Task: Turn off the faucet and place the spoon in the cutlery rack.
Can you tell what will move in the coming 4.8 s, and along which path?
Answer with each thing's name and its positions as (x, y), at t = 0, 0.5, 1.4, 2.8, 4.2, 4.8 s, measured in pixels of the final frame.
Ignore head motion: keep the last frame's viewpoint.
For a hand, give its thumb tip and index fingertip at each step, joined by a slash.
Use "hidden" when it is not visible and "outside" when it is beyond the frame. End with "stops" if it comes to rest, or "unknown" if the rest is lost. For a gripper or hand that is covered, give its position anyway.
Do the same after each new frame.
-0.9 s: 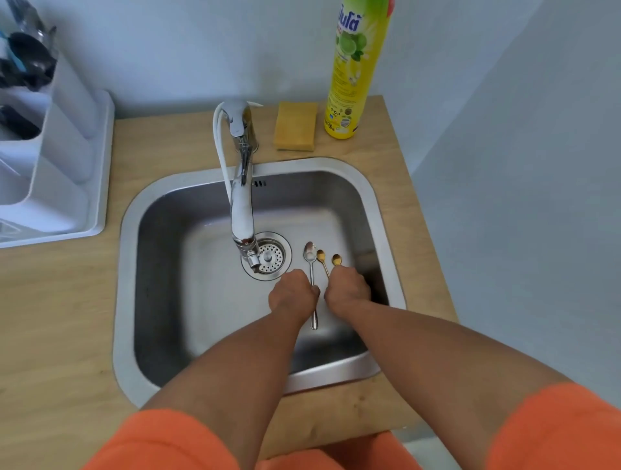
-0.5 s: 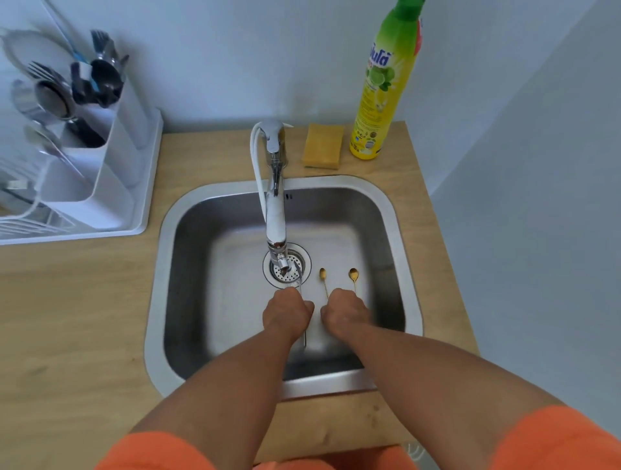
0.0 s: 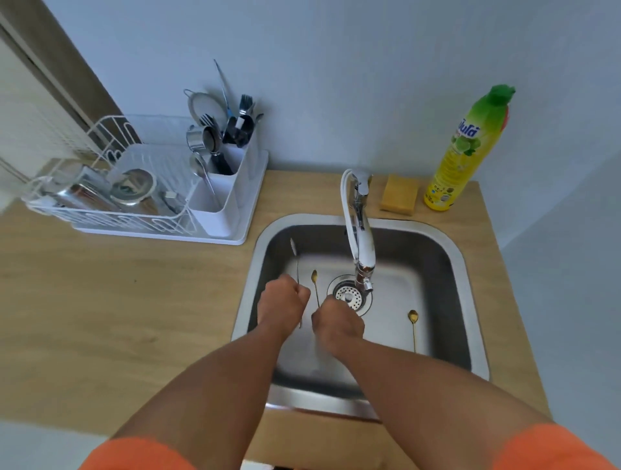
long silver spoon: (297, 274) (268, 244) (210, 185) (232, 181) stops
small gold spoon: (316, 292) (282, 224) (219, 150) (194, 200) stops
gold spoon with flower-tipped handle: (413, 332) (413, 332) (413, 332) (413, 332) (392, 330) (242, 192)
left hand: (300, 288)/(296, 297) (229, 174)/(223, 180) (199, 199)/(201, 201) (316, 303)/(317, 293) (264, 303)/(247, 264) (266, 302)/(247, 264)
right hand: (323, 313)/(324, 313) (284, 241)/(290, 243) (222, 161)/(223, 165) (354, 332)/(354, 335) (393, 349)/(399, 350) (242, 222)/(247, 226)

